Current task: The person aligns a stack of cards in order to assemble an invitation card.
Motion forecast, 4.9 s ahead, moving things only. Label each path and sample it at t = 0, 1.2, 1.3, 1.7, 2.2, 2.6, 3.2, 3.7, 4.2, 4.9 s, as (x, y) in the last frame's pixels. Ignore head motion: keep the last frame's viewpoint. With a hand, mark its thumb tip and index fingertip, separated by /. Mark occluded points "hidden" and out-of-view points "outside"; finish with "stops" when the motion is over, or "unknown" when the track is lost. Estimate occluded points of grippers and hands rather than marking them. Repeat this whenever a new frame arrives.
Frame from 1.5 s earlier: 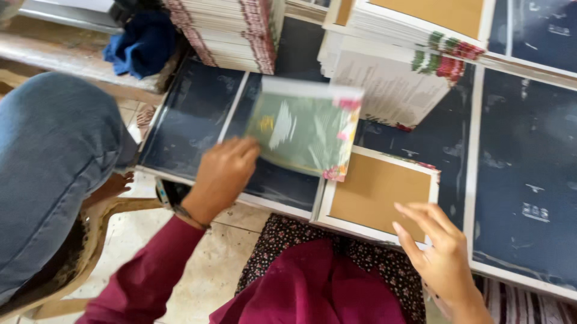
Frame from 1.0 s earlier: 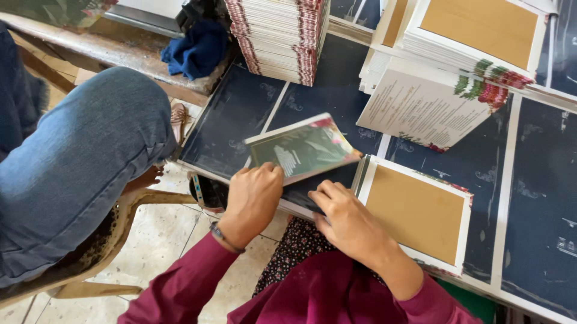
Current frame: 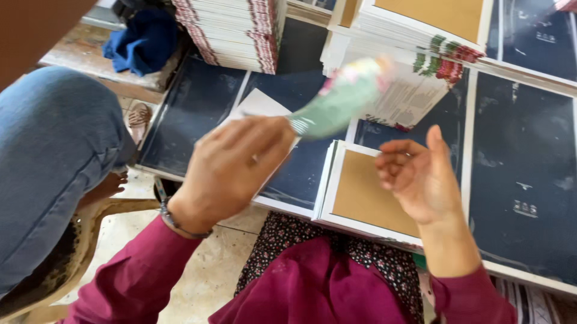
green floral cover sheet with white back: (343, 99) (428, 187) (414, 187) (391, 192) (393, 196) (384, 194) (382, 194) (379, 194) stops
left hand: (285, 137)/(289, 130) (343, 194)/(331, 197) (340, 196)/(329, 198) (333, 205)/(325, 203) (335, 208)/(327, 202) (333, 211)/(323, 203) (333, 208)/(320, 201) (338, 200)/(338, 169) (337, 182)/(341, 154) (339, 173)/(343, 150)
right hand: (432, 131)/(386, 151) (476, 250)/(483, 245) (466, 241)/(474, 237) (440, 237)/(444, 235) (436, 239)/(442, 237) (428, 241)/(432, 236) (427, 240)/(433, 236) (430, 239)/(427, 214) (423, 225)/(424, 200) (428, 192)/(433, 179)

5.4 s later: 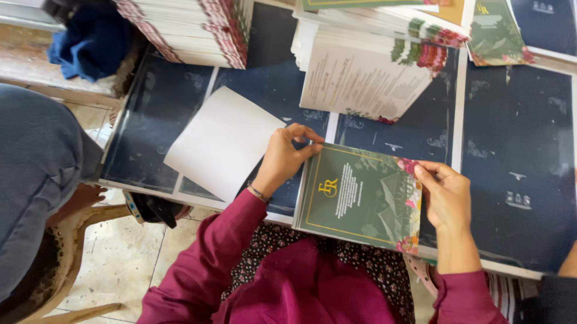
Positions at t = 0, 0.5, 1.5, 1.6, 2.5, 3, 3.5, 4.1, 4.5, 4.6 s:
green floral cover sheet with white back: (224, 142) (225, 137) (193, 131) (222, 145) (382, 192) (378, 194) (369, 194) (369, 195) (363, 197) (362, 197)
brown board card with white border: (365, 79) (363, 79) (368, 189) (364, 193) hidden hidden hidden hidden hidden hidden
left hand: (321, 147)/(322, 140) (250, 180)/(232, 165) (151, 111)/(142, 113) (183, 120)/(174, 121) (311, 208)/(303, 209) (311, 208)/(304, 207) (312, 213)/(303, 207) (314, 210)/(305, 198) (314, 187)/(318, 155) (314, 186)/(318, 153)
right hand: (414, 168)/(420, 160) (401, 108)/(409, 83) (377, 227)/(380, 208) (360, 251)/(369, 222) (446, 238)/(446, 235) (436, 237)/(437, 234) (420, 232)/(420, 231) (421, 234)/(428, 225) (417, 231)/(416, 210) (416, 231)/(416, 212)

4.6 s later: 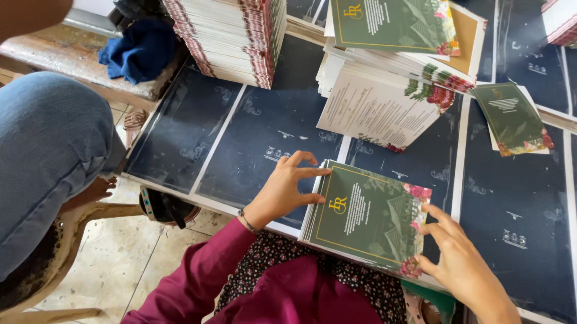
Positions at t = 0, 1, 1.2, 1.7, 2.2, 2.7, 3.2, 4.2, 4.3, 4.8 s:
green floral cover sheet with white back: (393, 22) (393, 22) (404, 26) (319, 93) (249, 146) (207, 67) (370, 196) (403, 214) (396, 213) (382, 214)
green floral cover sheet with white back: hidden hidden hidden (302, 40) (265, 170) (250, 151) stops
brown board card with white border: hidden (371, 112) (378, 132) (373, 213) (352, 238) (352, 238) (352, 238) hidden hidden hidden
left hand: (324, 203)/(331, 172) (322, 75)/(322, 63) (350, 52)/(358, 40) (259, 122)/(265, 129) (238, 177)/(235, 182) (162, 94)/(170, 91) (318, 224)/(326, 214) (327, 219)/(321, 221) (323, 218)/(317, 219) (320, 224)/(314, 222)
right hand: (416, 258)/(417, 240) (402, 120)/(409, 105) (419, 150)/(408, 141) (376, 263)/(390, 239) (279, 216)/(269, 199) (267, 193)/(265, 183) (436, 219)/(424, 224) (451, 282)/(458, 280) (448, 272)/(455, 270) (430, 265)/(433, 263)

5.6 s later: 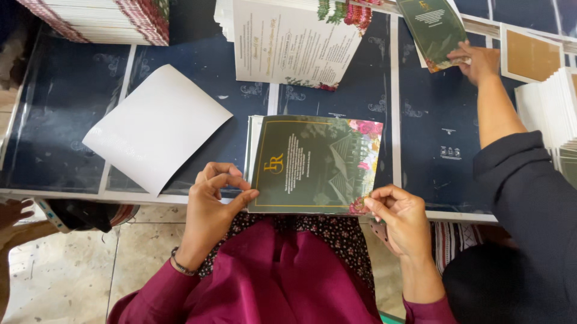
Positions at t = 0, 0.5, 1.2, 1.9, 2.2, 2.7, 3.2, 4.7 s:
green floral cover sheet with white back: (158, 129) (158, 129) (158, 129) (152, 118) (150, 119) (105, 85) (267, 178) (328, 163)
brown board card with white border: hidden hidden (290, 39) (283, 40) (284, 50) (313, 162) (344, 192) hidden
left hand: (259, 194)/(249, 190) (256, 190)/(243, 186) (259, 170)/(256, 134) (204, 152)/(192, 137) (187, 149)/(180, 144) (73, 69)/(60, 77) (257, 136)/(247, 137) (258, 193)/(257, 192)
right hand: (363, 201)/(370, 197) (364, 201)/(371, 197) (364, 202)/(366, 184) (327, 42)/(327, 16) (321, 51)/(326, 35) (322, 216)/(327, 185) (351, 192)/(354, 184) (386, 194)/(386, 192)

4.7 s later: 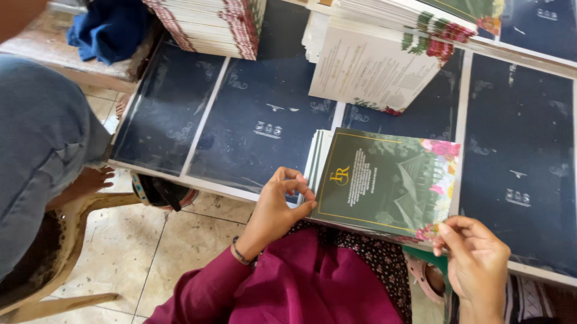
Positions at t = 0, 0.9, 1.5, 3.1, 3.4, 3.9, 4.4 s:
green floral cover sheet with white back: (386, 184) (376, 185) (368, 184) (365, 186) (357, 199) hidden hidden
green floral cover sheet with white back: (464, 11) (464, 11) (464, 11) (464, 11) (464, 11) outside outside
brown board card with white border: (374, 70) (374, 70) (374, 70) (362, 72) (394, 144) (372, 183) (368, 186)
left hand: (314, 202)/(313, 201) (311, 205)/(311, 200) (313, 203)/(320, 177) (315, 165)/(320, 143) (296, 105)/(300, 99) outside outside
right hand: (442, 226)/(442, 224) (424, 224)/(428, 221) (426, 224)/(425, 195) (394, 82)/(396, 73) (423, 181)/(419, 161) (367, 232)/(380, 212) (371, 233)/(383, 210)

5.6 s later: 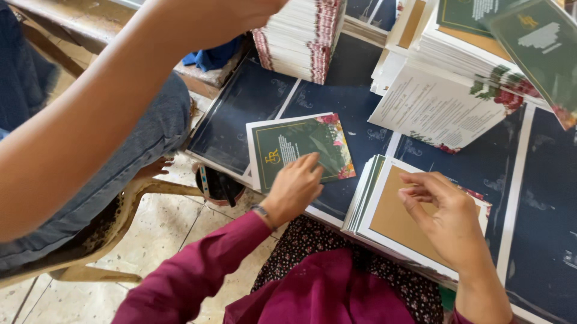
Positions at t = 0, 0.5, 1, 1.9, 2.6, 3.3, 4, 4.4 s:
green floral cover sheet with white back: (302, 151) (297, 149) (280, 121) (448, 176) (451, 221) (436, 221) (423, 218) (423, 217)
green floral cover sheet with white back: (252, 155) (250, 156) (303, 147) (295, 147) stops
left hand: (321, 185)/(320, 169) (335, 174)/(331, 174) (260, 117)/(265, 115) (385, 189)/(377, 163) (377, 212)/(374, 211) (370, 215)/(366, 212) (367, 218)/(361, 212) (371, 216)/(361, 201)
right hand: (403, 196)/(401, 178) (402, 205)/(400, 185) (336, 181)/(326, 174) (517, 237)/(528, 237) (505, 282)/(512, 281) (487, 277)/(493, 274) (468, 275)/(477, 270) (471, 273)/(477, 262)

